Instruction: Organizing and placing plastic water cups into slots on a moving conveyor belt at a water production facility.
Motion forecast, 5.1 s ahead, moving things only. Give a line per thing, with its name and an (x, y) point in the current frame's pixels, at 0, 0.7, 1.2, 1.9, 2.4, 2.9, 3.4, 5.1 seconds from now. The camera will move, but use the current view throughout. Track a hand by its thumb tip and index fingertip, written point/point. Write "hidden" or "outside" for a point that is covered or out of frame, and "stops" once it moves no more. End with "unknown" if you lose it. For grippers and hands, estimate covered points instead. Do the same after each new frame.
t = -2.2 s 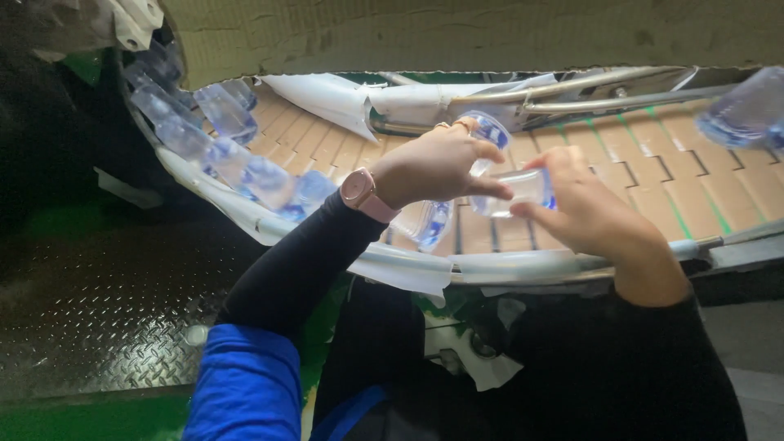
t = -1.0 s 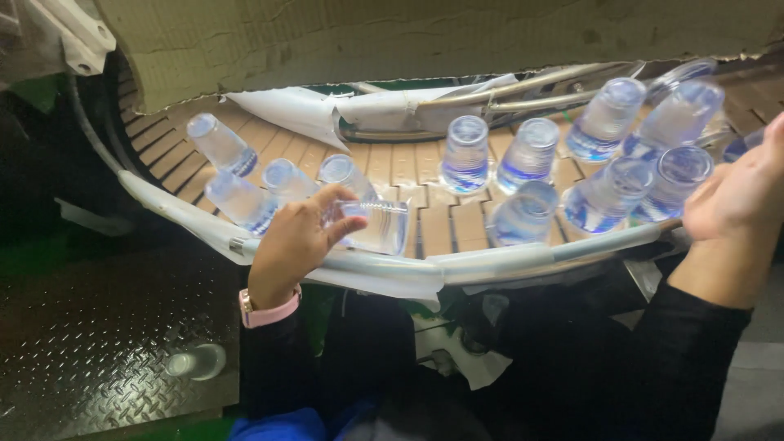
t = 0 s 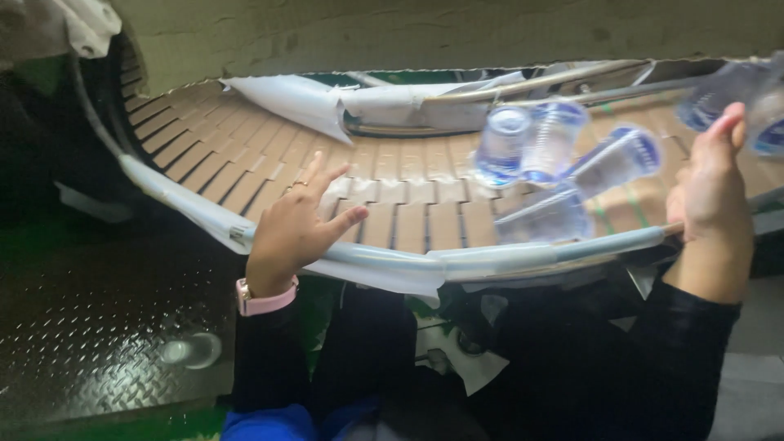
clear plastic water cup: (546, 218) (650, 123) hidden hidden hidden hidden hidden hidden
clear plastic water cup: hidden hidden hidden hidden hidden (529, 146) (485, 129) hidden
clear plastic water cup: hidden hidden hidden hidden hidden hidden (436, 220) (630, 176)
left hand: (368, 207)/(350, 169) (347, 206)/(331, 183) (291, 208)/(286, 220) (383, 163)/(442, 128) (495, 215)/(508, 151) (496, 233)/(508, 153) (464, 154)/(447, 146) (455, 185)/(508, 158)
right hand: (740, 113)/(742, 104) (632, 151)/(643, 123) unknown

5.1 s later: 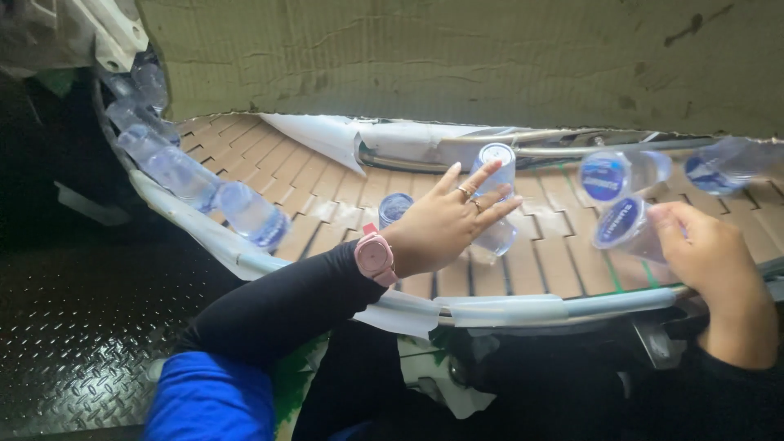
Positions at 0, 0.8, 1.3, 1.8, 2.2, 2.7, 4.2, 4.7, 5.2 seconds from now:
left hand: (466, 225)/(519, 203) (515, 224)/(500, 121) (434, 142)/(421, 75) (452, 167)/(444, 103) (463, 247)/(489, 223) (485, 235)/(498, 150) (510, 262)/(550, 205) (379, 237)/(370, 177) (308, 262)/(288, 217)

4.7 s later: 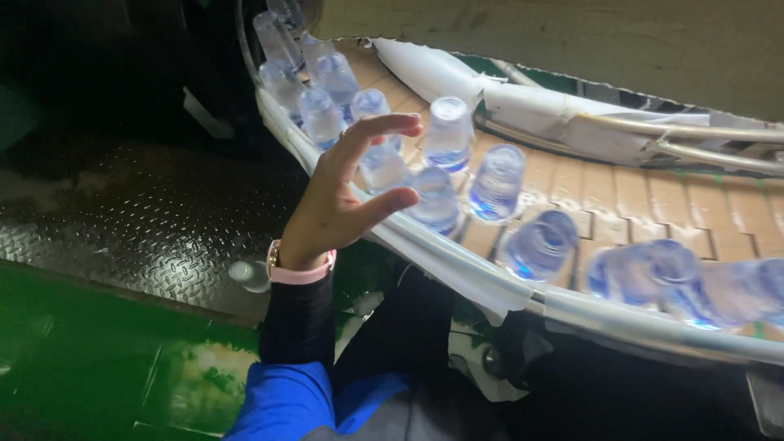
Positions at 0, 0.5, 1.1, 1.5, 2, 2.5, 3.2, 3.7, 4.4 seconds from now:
clear plastic water cup: hidden hidden (365, 209) (365, 209) (546, 180) (570, 164) hidden hidden hidden
left hand: (417, 197)/(413, 126) (337, 218)/(318, 167) (360, 205)/(358, 171) (360, 201)/(352, 178) (352, 207)/(349, 186) (245, 231)/(241, 181) (352, 141)/(388, 122) (412, 225)/(442, 142) (427, 253)/(430, 180)

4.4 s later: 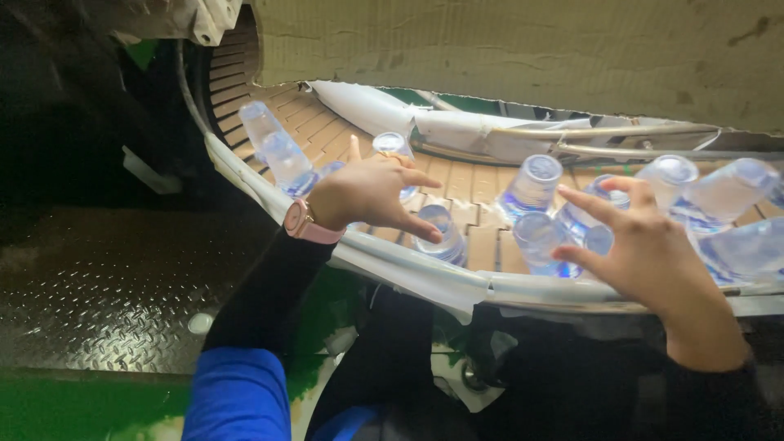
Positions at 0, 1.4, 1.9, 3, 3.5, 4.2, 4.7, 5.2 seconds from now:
clear plastic water cup: hidden hidden hidden hidden hidden hidden (556, 253) (680, 257)
left hand: (443, 237)/(440, 187) (549, 306)/(586, 201) (482, 213)/(472, 145) (437, 198)/(444, 136) (469, 187)/(486, 141) (417, 209)/(407, 217) (442, 215)/(440, 216) (451, 250)/(469, 221)
right hand: (557, 259)/(564, 192) (543, 223)/(549, 197) (526, 226)/(517, 189) unknown

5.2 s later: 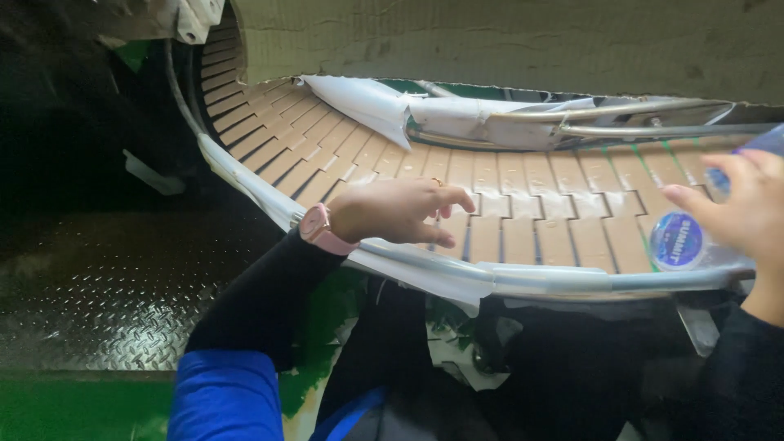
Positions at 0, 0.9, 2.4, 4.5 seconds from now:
left hand: (451, 248)/(471, 215) (269, 152)/(233, 95) (455, 199)/(473, 131) (340, 172)/(318, 128)
right hand: (671, 188)/(707, 162) (576, 234)/(586, 196) (681, 283)/(702, 212) (657, 246)/(646, 216)

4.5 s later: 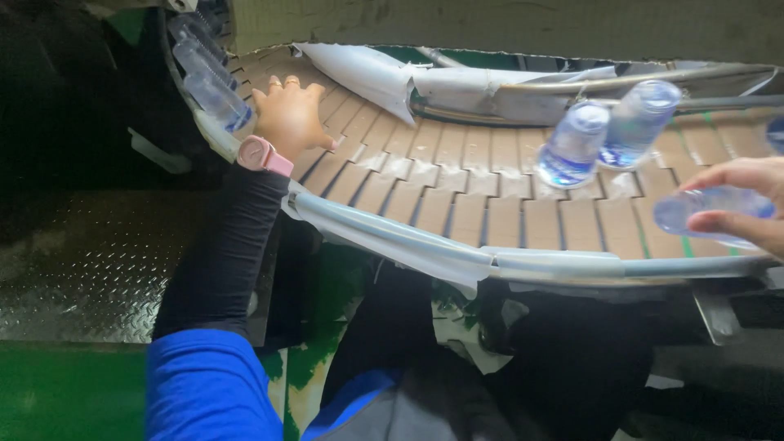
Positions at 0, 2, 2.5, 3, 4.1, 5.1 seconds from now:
left hand: (338, 143)/(314, 96) (366, 180)/(359, 148) (364, 176)/(360, 139) (364, 172)/(359, 151) (352, 177)/(353, 168) (616, 173)/(655, 105)

